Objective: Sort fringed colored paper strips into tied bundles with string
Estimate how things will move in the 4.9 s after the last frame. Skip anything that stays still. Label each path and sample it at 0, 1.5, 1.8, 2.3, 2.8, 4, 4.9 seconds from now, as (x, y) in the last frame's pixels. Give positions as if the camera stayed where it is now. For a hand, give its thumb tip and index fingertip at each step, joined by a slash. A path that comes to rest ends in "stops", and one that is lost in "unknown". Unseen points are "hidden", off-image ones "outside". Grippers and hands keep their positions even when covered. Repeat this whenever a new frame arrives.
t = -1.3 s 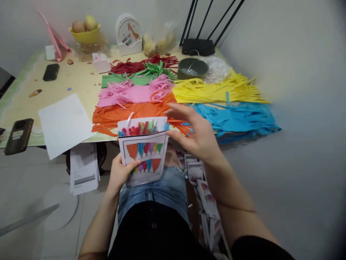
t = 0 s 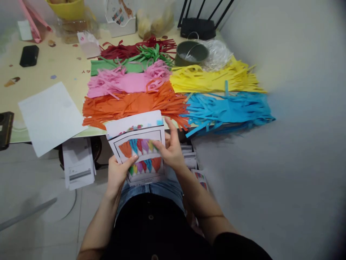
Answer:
printed packet of colored tassels: (138, 150) (145, 167) (146, 170) (147, 172) (148, 173) (147, 177) (63, 180)
white sheet of paper: (51, 117) (51, 117) (51, 117) (51, 117) (51, 117) (51, 117) (41, 124)
left hand: (137, 156)/(131, 152) (121, 147)/(119, 141) (123, 148)/(124, 142) (130, 149)/(130, 146) (133, 148)/(135, 145) (130, 162)/(134, 158) (50, 157)/(56, 155)
right hand: (154, 139)/(160, 122) (160, 142)/(161, 136) (164, 142)/(157, 139) (159, 146)/(154, 142) (160, 143)/(154, 143) (162, 157)/(153, 153) (63, 127)/(58, 119)

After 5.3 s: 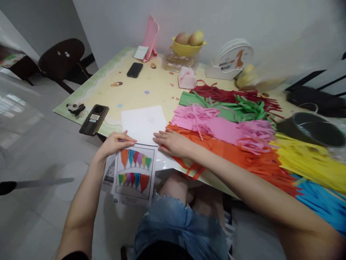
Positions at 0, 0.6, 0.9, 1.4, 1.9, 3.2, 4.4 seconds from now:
left hand: (136, 145)/(136, 144) (139, 147)/(139, 147) (138, 147)/(139, 147) (139, 146)/(139, 147) (138, 146)/(139, 147) (139, 146)/(139, 146) (136, 138)/(136, 138)
right hand: (158, 147)/(154, 142) (132, 117)/(125, 113) (132, 120)/(124, 116) (137, 122)/(129, 116) (131, 111)/(124, 108) (141, 113)/(133, 107) (141, 102)/(141, 95)

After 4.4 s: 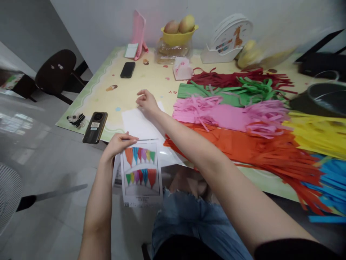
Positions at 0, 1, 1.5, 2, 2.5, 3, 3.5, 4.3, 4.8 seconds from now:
printed packet of colored tassels: (141, 171) (144, 167) (142, 167) (141, 167) (141, 168) (142, 162) outside outside outside
left hand: (138, 141)/(138, 140) (136, 136)/(135, 134) (134, 136)/(135, 135) (135, 137)/(136, 137) (134, 136)/(135, 136) (131, 135)/(130, 132) (227, 196)/(221, 187) (266, 220)/(260, 214) (271, 228)/(271, 218)
right hand: (138, 103)/(136, 96) (138, 108)/(131, 101) (127, 108)/(119, 104) (126, 107)/(118, 106) (126, 106)/(120, 106) (142, 113)/(144, 98) (255, 216)/(264, 195) (303, 241)/(314, 224) (308, 235)/(319, 204)

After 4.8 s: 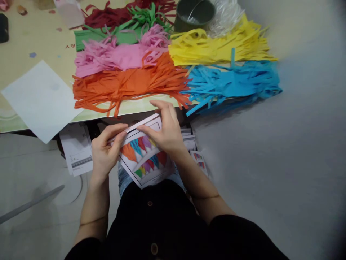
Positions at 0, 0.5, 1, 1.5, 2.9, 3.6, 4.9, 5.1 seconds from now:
printed packet of colored tassels: (146, 153) (151, 153) (155, 151) (152, 142) hidden hidden hidden hidden
left hand: (124, 133)/(127, 127) (130, 135)/(139, 127) (140, 126)/(140, 116) (141, 135)/(130, 130) (101, 130)/(102, 125) (91, 102)/(87, 100) (123, 85)/(123, 87) (119, 78)/(120, 80)
right hand: (138, 125)/(149, 104) (144, 124)/(152, 109) (153, 130)/(158, 107) (167, 151)/(166, 141) (162, 138)/(158, 132) (143, 91)/(142, 93) (141, 78)/(141, 79) (139, 71)/(140, 72)

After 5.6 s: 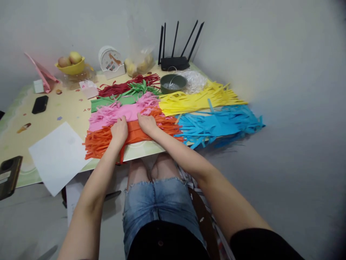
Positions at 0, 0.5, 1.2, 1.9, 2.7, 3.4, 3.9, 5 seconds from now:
orange fringed paper strip: hidden hidden hidden hidden hidden (130, 126) (130, 125) (89, 104)
left hand: (124, 123)/(125, 120) (125, 129)/(127, 126) (123, 123)/(122, 121) (128, 126)/(129, 123) (128, 122)/(130, 122) (129, 122)/(129, 122) (129, 122)/(129, 122) (88, 114)/(96, 115)
right hand: (141, 119)/(139, 117) (139, 125)/(138, 125) (140, 118)/(139, 117) (138, 122)/(136, 120) (136, 119)/(135, 119) (137, 118)/(135, 118) (135, 118)/(134, 118) (136, 123)/(131, 118)

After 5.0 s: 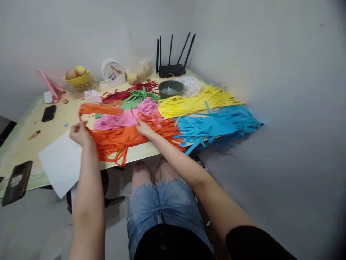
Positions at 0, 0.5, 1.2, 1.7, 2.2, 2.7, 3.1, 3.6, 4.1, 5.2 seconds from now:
orange fringed paper strip: (95, 110) (80, 159) (142, 161) (146, 152) (160, 153) (154, 151) (153, 153) (145, 139) (142, 152) (147, 161)
small clear tie: hidden hidden hidden hidden hidden hidden hidden (145, 113) (139, 137) (143, 147)
left hand: (93, 119)/(101, 120) (103, 168)/(113, 170) (132, 155)/(135, 152) (140, 147)/(141, 146) (158, 146)/(158, 148) (147, 140)/(147, 148) (145, 142)/(146, 149) (138, 126)/(139, 128) (138, 141)/(140, 141) (146, 149)/(143, 150)
right hand: (137, 126)/(133, 121) (136, 127)/(134, 134) (138, 161)/(136, 160) (144, 148)/(139, 144) (156, 143)/(155, 143) (167, 84)/(166, 85) (169, 94)/(166, 95) (145, 111)/(146, 106) (139, 136)/(142, 132) (145, 149)/(145, 148)

